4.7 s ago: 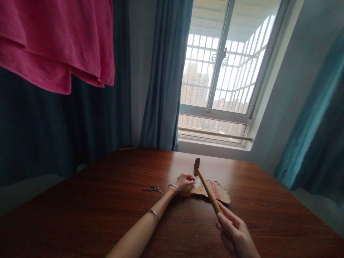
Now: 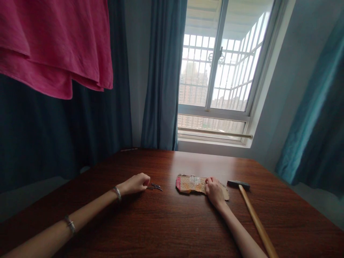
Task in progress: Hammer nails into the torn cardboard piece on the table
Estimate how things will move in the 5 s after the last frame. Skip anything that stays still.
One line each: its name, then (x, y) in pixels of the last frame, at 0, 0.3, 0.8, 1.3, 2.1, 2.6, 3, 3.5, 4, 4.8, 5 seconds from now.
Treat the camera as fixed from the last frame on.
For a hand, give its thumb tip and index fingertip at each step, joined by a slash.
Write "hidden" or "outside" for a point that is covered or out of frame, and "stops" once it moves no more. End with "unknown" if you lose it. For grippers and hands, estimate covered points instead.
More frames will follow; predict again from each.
small metal nail: hidden (148, 185) (176, 181) (192, 185) (197, 178) stops
left hand: (146, 186)/(146, 188) (145, 188)/(145, 189) (176, 181)/(175, 183) (194, 187)/(192, 189) (188, 171)/(192, 167) (191, 177)/(195, 172) (195, 179)/(195, 177) stops
right hand: (209, 184)/(207, 183) (209, 184)/(206, 183) (195, 183)/(192, 181) (195, 184)/(193, 183) (199, 176)/(196, 176) (198, 176)/(195, 176) (197, 179)/(195, 179) (197, 180)/(195, 181) (199, 179)/(197, 179) (255, 224)/(259, 220) (256, 225)/(258, 221)

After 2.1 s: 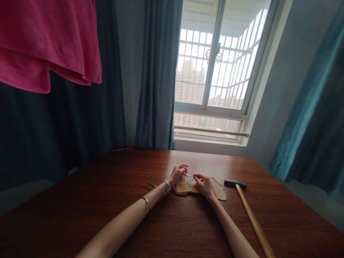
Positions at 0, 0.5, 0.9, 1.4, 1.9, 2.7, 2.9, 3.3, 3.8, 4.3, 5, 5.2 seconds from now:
wooden-handled hammer: (250, 213) (250, 213) (250, 213) (250, 213) (250, 213) (249, 210) (248, 210) (247, 205) (213, 191) (209, 189) stops
left hand: (185, 172)/(188, 167) (188, 177)/(191, 173) (192, 180)/(192, 178) stops
right hand: (195, 177)/(192, 176) (195, 177)/(192, 177) (194, 180)/(191, 180) (194, 181)/(191, 182) (196, 180)/(193, 180) (253, 226)/(257, 221) (253, 227)/(256, 222) (253, 220)/(252, 214) (223, 211)/(218, 202) (216, 209)/(214, 200) (214, 211)/(213, 200) (213, 212)/(213, 200)

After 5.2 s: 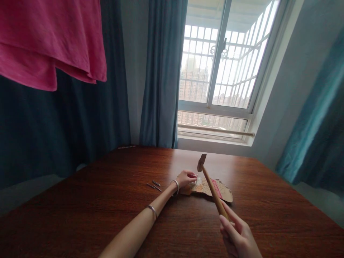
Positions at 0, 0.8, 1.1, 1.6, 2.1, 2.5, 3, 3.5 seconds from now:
right hand: (220, 215)/(218, 202) (218, 215)/(216, 202) (219, 214)/(218, 201) (218, 215)/(217, 202) (219, 217)/(217, 204) (219, 217)/(216, 204) (220, 217)/(218, 204) (228, 217)/(226, 204)

